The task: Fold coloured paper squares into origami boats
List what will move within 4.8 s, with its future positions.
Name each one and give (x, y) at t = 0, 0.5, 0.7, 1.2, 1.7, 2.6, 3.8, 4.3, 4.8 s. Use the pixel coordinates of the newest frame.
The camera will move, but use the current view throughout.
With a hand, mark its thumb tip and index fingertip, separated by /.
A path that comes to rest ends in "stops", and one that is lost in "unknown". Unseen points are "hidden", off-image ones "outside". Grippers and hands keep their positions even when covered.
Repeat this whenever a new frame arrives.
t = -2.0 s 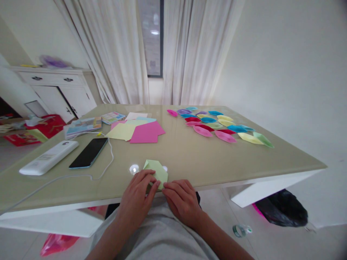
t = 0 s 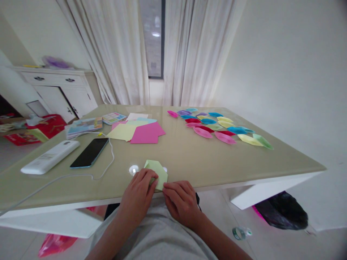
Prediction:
left hand: (156, 181)/(158, 180) (158, 182)/(156, 185) (156, 181)/(157, 183) (158, 185)/(159, 187) (160, 183)/(159, 184) (157, 181)/(158, 181) (158, 180)/(156, 184) (157, 180)/(156, 182) (157, 180)/(157, 179)

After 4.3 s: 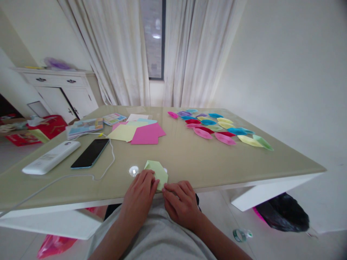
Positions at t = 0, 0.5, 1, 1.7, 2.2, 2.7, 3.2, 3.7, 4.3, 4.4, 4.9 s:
light green origami paper: (157, 175) (157, 174) (159, 181) (162, 186) (157, 180) (159, 183) stops
left hand: (157, 180)/(156, 183) (157, 180)/(158, 180) (154, 202)/(155, 178) (142, 198)/(150, 196) (158, 192)/(163, 185) (164, 186)/(164, 187) stops
right hand: (167, 196)/(162, 193) (167, 193)/(163, 192) (178, 191)/(172, 191) (177, 193)/(174, 189) (171, 197)/(167, 191) (173, 193)/(170, 189) (173, 192)/(171, 187) (174, 193)/(171, 189) (177, 194)/(173, 192) stops

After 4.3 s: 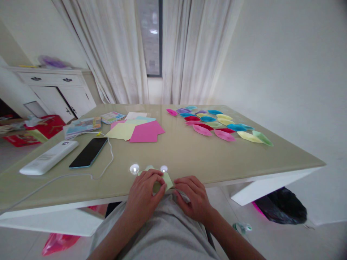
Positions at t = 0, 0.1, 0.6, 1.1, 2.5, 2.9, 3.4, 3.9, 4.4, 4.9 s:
light green origami paper: (159, 182) (160, 182) (160, 182) (154, 179) (154, 195) (156, 186) (156, 136) (159, 128) (159, 133) (159, 137)
left hand: (163, 183)/(163, 185) (163, 183)/(163, 185) (163, 182)/(163, 184) (159, 197)/(168, 190) (141, 222)/(165, 221) (137, 192)/(142, 167) (150, 131)/(147, 133) (153, 126)/(151, 126) (149, 134)/(151, 127) (154, 136)/(153, 136)
right hand: (176, 191)/(173, 189) (176, 192)/(172, 187) (175, 193)/(171, 187) (174, 191)/(171, 185) (183, 220)/(177, 221) (183, 202)/(174, 200) (174, 144)/(168, 145) (167, 125)/(169, 126) (167, 132)/(169, 133) (168, 133)/(170, 134)

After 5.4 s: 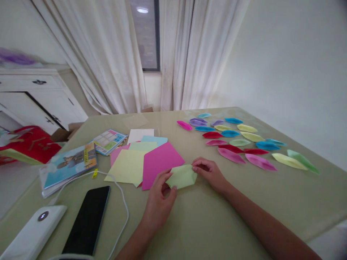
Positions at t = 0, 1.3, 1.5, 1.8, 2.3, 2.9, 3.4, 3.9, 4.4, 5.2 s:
light green origami paper: (182, 177) outside outside outside outside outside outside outside outside outside
left hand: (175, 186)/(174, 174) outside outside outside outside outside outside outside outside outside
right hand: (193, 167)/(192, 168) outside outside outside outside outside outside outside outside outside

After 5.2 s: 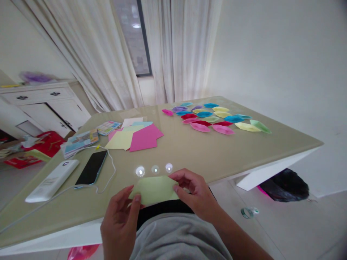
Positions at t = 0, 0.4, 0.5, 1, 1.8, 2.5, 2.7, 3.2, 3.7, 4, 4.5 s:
light green origami paper: (155, 191) (161, 198) (161, 199) (161, 195) (156, 189) (160, 190) (163, 194) (164, 196) (164, 194) (164, 190) (164, 186)
left hand: (140, 197)/(132, 188) (161, 204)/(164, 188) (161, 204)/(163, 189) (153, 210)/(164, 204) (145, 214)/(159, 210) (153, 217)/(165, 211) (154, 218)/(163, 217) (167, 232)/(178, 222) (162, 219)/(175, 203) (157, 217)/(170, 207) (157, 204)/(155, 187)
right hand: (174, 187)/(169, 180) (171, 196)/(168, 193) (171, 196)/(168, 197) (178, 185)/(173, 193) (171, 205)/(167, 205) (171, 206)/(168, 202) (175, 209)/(171, 206) (177, 216)/(172, 218) (168, 211)/(170, 211) (171, 207)/(172, 209) (174, 208)/(165, 202)

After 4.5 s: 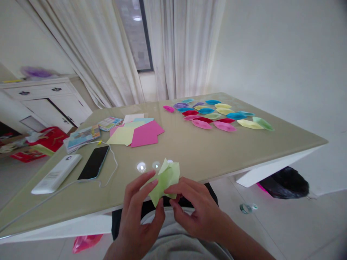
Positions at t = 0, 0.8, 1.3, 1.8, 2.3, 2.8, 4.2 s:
light green origami paper: (165, 181) (162, 187) (165, 193) (166, 196) (172, 206) stops
left hand: (158, 198)/(156, 182) (154, 193)/(159, 174) (156, 188)/(161, 179) (158, 185)/(158, 178) (159, 191)/(160, 188) (161, 192)/(160, 185) (162, 194)/(161, 189)
right hand: (175, 202)/(166, 196) (170, 200)/(163, 195) (168, 201)/(167, 201) (167, 197)/(167, 198) (167, 193)/(171, 191) (169, 190)/(171, 190) (170, 190)/(170, 187)

